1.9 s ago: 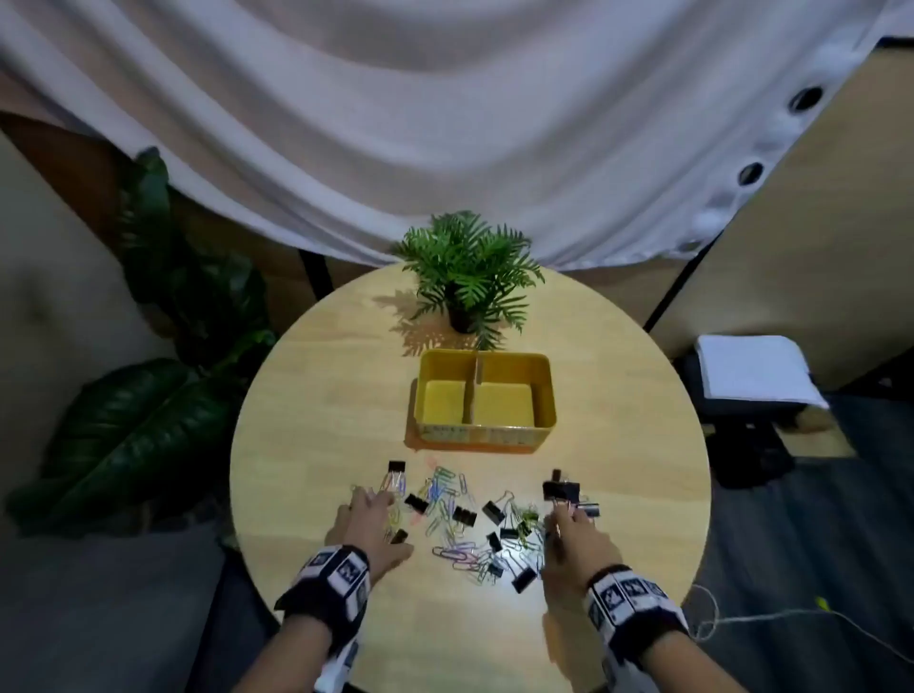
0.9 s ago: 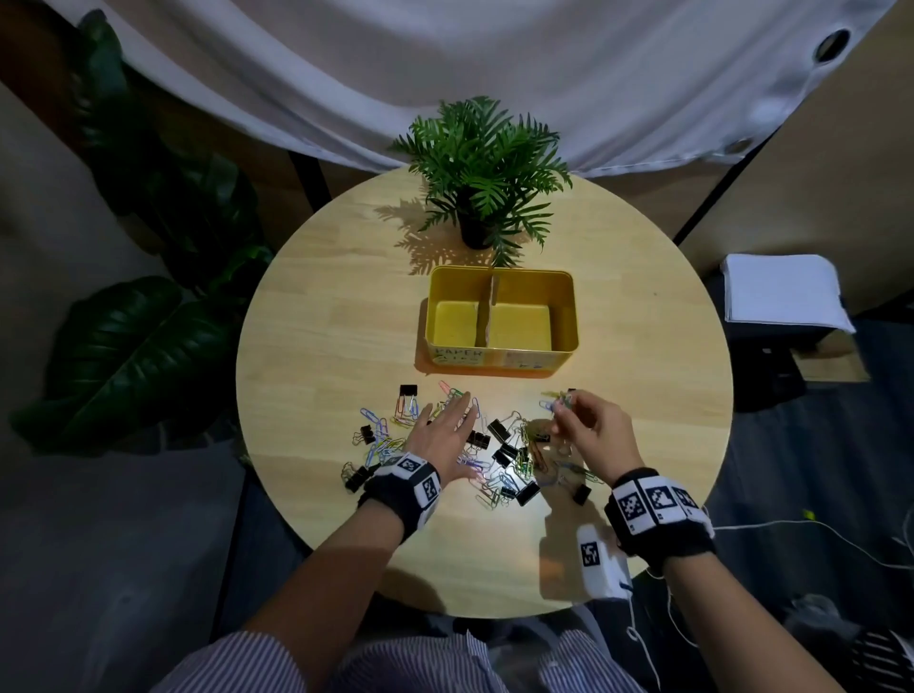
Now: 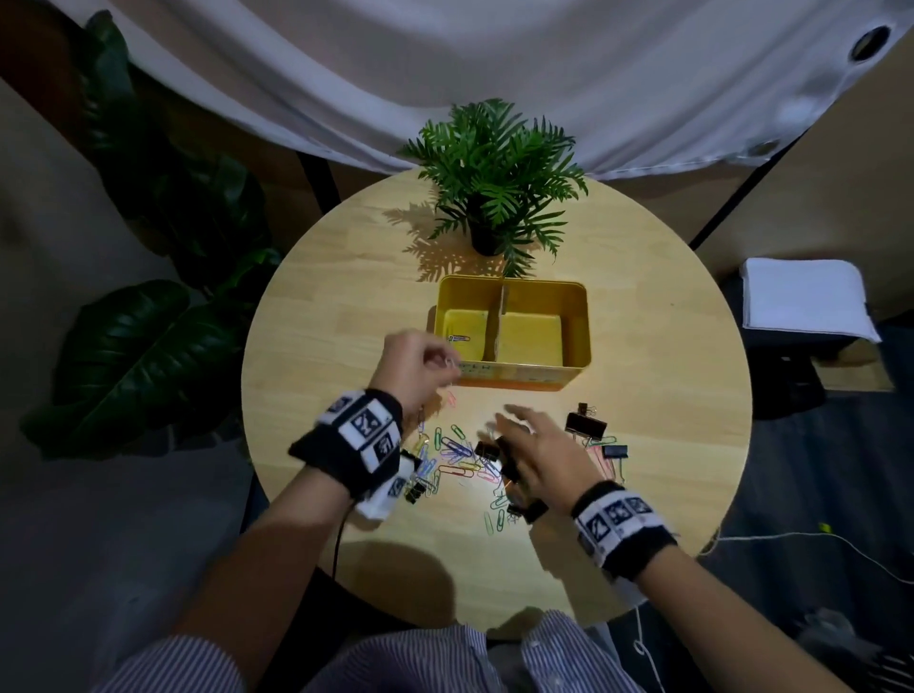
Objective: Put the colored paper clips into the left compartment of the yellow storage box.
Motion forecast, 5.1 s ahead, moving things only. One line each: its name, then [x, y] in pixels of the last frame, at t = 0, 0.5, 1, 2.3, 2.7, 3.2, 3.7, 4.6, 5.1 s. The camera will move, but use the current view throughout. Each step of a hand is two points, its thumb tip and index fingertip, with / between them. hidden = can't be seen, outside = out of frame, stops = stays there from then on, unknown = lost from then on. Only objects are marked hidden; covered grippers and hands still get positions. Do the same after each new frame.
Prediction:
bunch of colored paper clips: [447, 363] [462, 348] [462, 348] [462, 348] [462, 348] [462, 348] [462, 348] hidden hidden
bunch of colored paper clips: hidden hidden [466, 468] [475, 477] [467, 481] [467, 474] [462, 457] [464, 330] [462, 334]
left hand: [461, 363]/[462, 355] [428, 394]/[431, 386] [390, 450]/[415, 428] [458, 494]/[462, 470] [442, 512]/[456, 454] [453, 505]/[453, 462] [444, 461]/[444, 464] [459, 362]/[468, 355] [439, 481]/[463, 436]
right hand: [518, 461]/[495, 429] [467, 475]/[453, 433] [504, 532]/[489, 496] [519, 557]/[511, 511] [523, 489]/[520, 451] [480, 519]/[488, 463] [485, 458]/[480, 455] [508, 438]/[496, 422] [499, 477]/[490, 427]

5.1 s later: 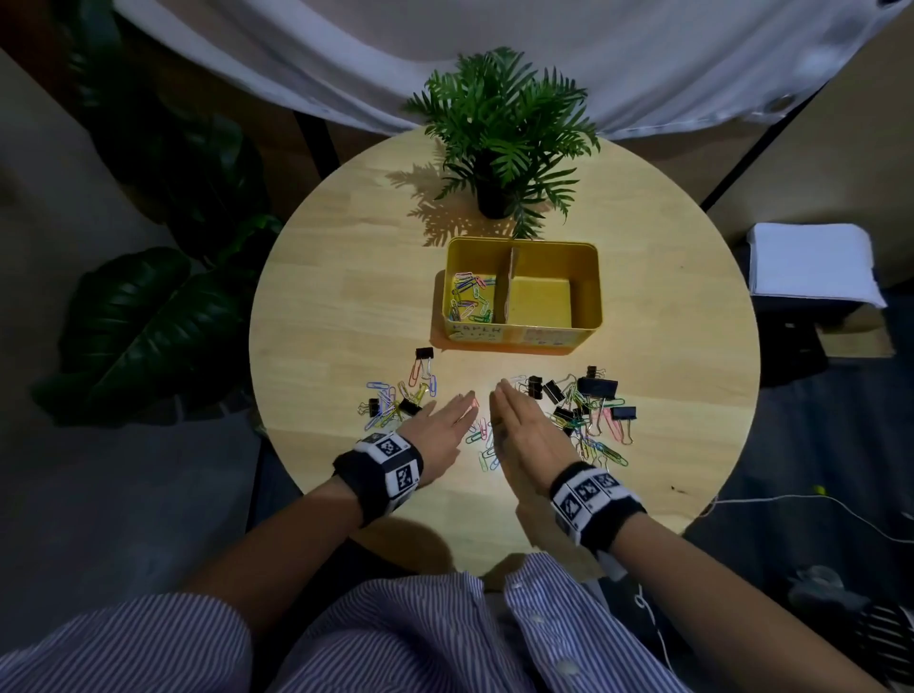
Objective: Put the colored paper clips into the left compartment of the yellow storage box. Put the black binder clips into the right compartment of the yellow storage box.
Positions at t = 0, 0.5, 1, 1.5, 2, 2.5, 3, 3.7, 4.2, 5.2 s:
bunch of colored paper clips: [483, 440] [484, 442] [475, 432] [468, 423] [481, 297] [480, 299] hidden hidden hidden hidden
bunch of colored paper clips: hidden hidden hidden hidden hidden hidden hidden hidden [573, 404] [489, 370]
left hand: [450, 443]/[473, 400] [429, 464]/[446, 417] [458, 432]/[458, 425] [460, 423]/[465, 420] [486, 298]/[490, 291] [549, 457]/[553, 440] [519, 436]/[517, 414] [577, 418]/[573, 404] [582, 401]/[586, 400] [489, 365]/[494, 361]
right hand: [510, 439]/[500, 390] [510, 495]/[515, 435] [491, 441]/[489, 434] [495, 330]/[496, 327] [587, 294]/[579, 293] [627, 445]/[629, 437] [576, 413]/[578, 400] [617, 418]/[617, 410] [622, 422]/[616, 416] [557, 454]/[564, 441]

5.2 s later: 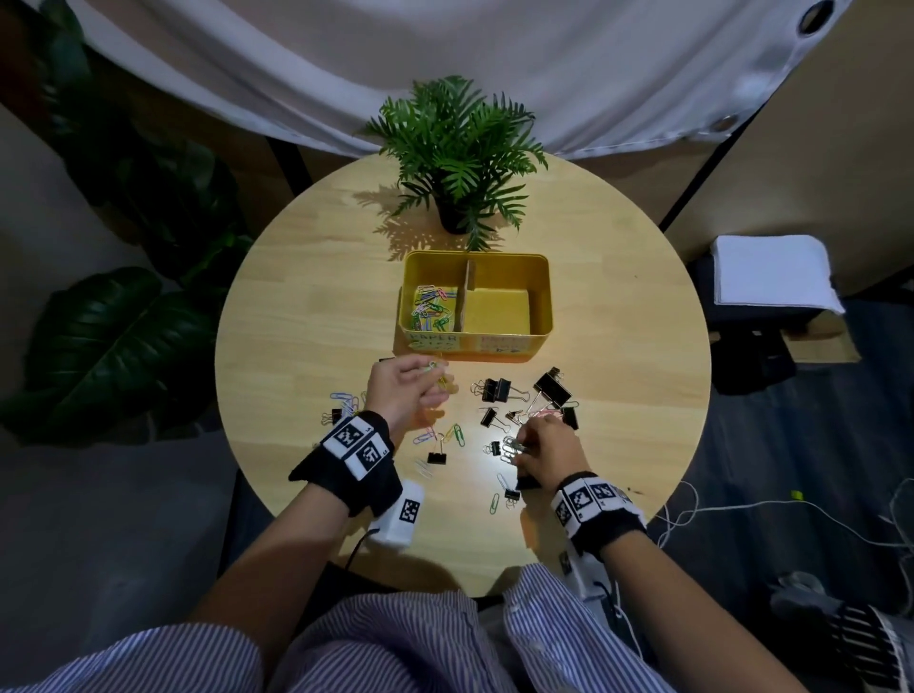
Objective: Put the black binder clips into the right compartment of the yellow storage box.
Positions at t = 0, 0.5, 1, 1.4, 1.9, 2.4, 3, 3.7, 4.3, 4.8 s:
black binder clip: hidden [517, 420] [433, 412] [388, 417] [433, 381] stops
bunch of colored paper clips: [441, 376] [427, 306] hidden hidden hidden hidden hidden hidden hidden hidden
bunch of colored paper clips: hidden [534, 396] [461, 377] [462, 279] [427, 307] hidden hidden hidden hidden hidden
bunch of colored paper clips: hidden hidden hidden hidden hidden [523, 459] [523, 459] [523, 459] [493, 477] [438, 292]
left hand: [441, 371]/[446, 367] [402, 325]/[408, 312] [430, 394]/[422, 414] [381, 402]/[379, 402] [437, 409]/[424, 384] [467, 436]/[503, 392] [510, 461]/[519, 426] [492, 508]/[520, 450] [480, 475]/[473, 471] [441, 305]/[429, 290]
right hand: [517, 459]/[522, 446] [524, 401]/[539, 398] [450, 383]/[464, 379] [447, 282]/[450, 270] [543, 358]/[535, 356] [549, 461]/[547, 463] [559, 449]/[563, 438] [550, 511]/[560, 474] [527, 478]/[523, 475] [506, 477]/[513, 472]

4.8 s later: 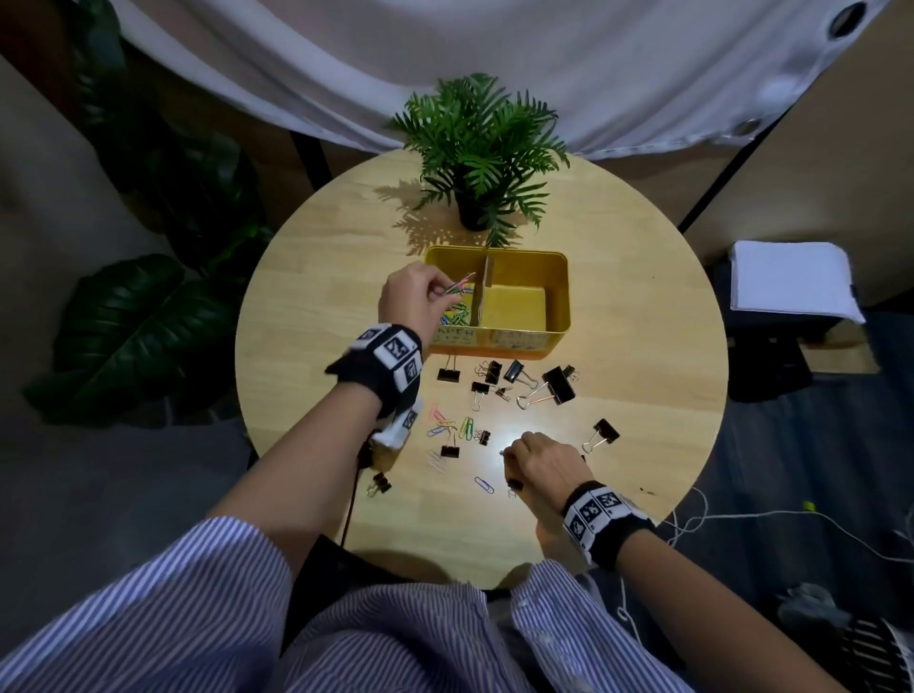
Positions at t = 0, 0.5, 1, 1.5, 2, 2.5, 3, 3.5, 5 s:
black binder clip: [387, 409] [387, 409] [387, 409] [387, 409] [387, 409] [387, 409] [433, 430] hidden hidden
bunch of colored paper clips: [458, 286] [444, 304] hidden hidden hidden hidden hidden hidden hidden
left hand: [461, 299]/[449, 284] [426, 431]/[432, 400] [440, 440]/[437, 415] [420, 420]/[425, 415] [466, 271]/[462, 260] [378, 423]/[372, 399] [369, 424]/[367, 416] [438, 432]/[421, 395] [437, 304]/[430, 296]
right hand: [519, 473]/[526, 468] [461, 313]/[469, 313] [479, 467]/[486, 461] [470, 431]/[467, 431] [476, 420]/[468, 424] [433, 325]/[426, 318] [445, 443]/[447, 432] [510, 418]/[508, 404] [461, 278]/[462, 275]

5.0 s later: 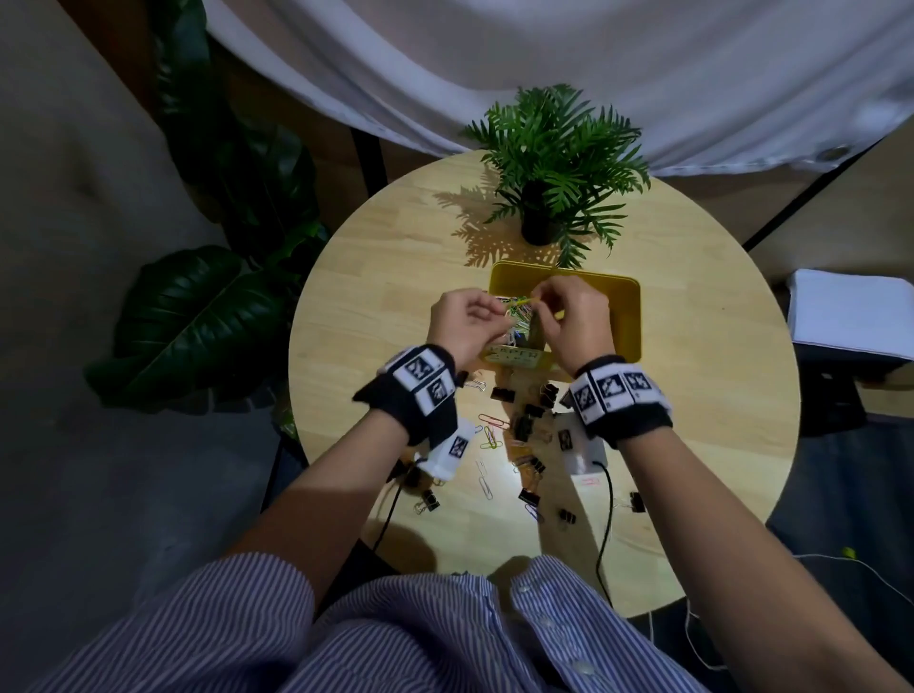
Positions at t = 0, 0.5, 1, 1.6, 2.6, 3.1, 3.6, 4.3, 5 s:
black binder clip: hidden hidden [387, 481] [388, 481] [428, 396] stops
bunch of colored paper clips: hidden hidden hidden hidden hidden hidden [510, 478] [510, 478] [487, 470]
left hand: [508, 327]/[502, 318] [428, 485]/[419, 448] [394, 429]/[391, 409] [393, 468]/[381, 457] [487, 482]/[434, 445] [489, 501]/[500, 435] [486, 482]/[493, 461] [489, 475]/[511, 427] [480, 477]/[475, 459]
right hand: [534, 301]/[535, 298] [478, 472]/[447, 455] [456, 493]/[422, 460] [474, 478]/[461, 435] [531, 499]/[519, 452] [563, 518]/[557, 471] [563, 512]/[552, 470] [549, 510]/[544, 455] [497, 478]/[497, 457]

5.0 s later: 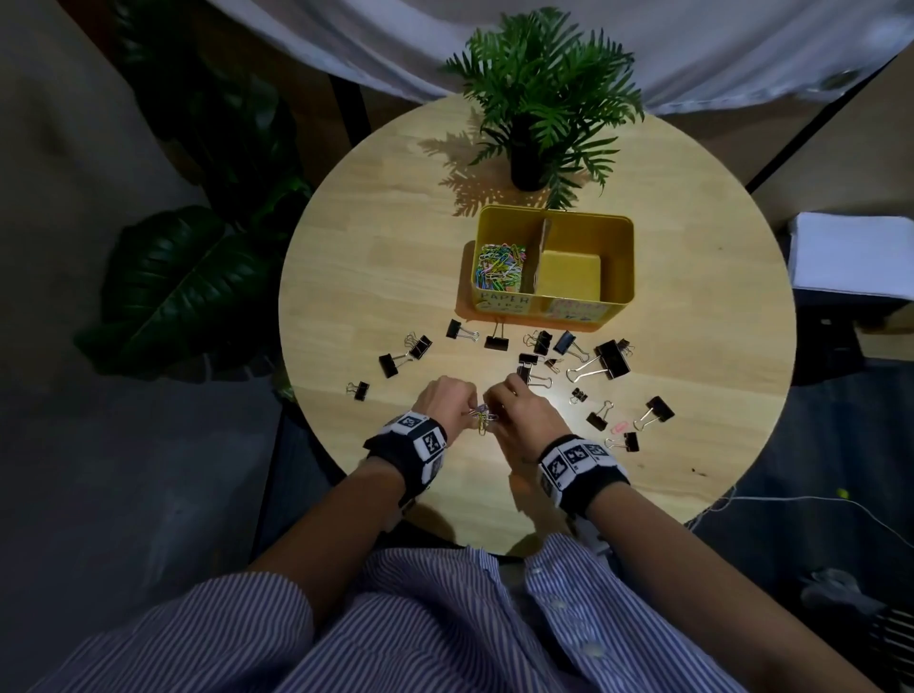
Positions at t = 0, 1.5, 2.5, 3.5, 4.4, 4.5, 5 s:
bunch of colored paper clips: [483, 417] [500, 267] hidden hidden hidden hidden hidden
left hand: [476, 424]/[470, 407] [472, 426]/[473, 406] [471, 417]/[478, 422] [432, 434]/[426, 414] [492, 445]/[494, 410] [492, 439]/[488, 417] [468, 442]/[476, 401]
right hand: [492, 424]/[492, 404] [509, 445]/[515, 424] [519, 309]/[526, 313] [527, 451]/[515, 419] [508, 458]/[522, 420] [506, 446]/[516, 421] [487, 450]/[515, 414]

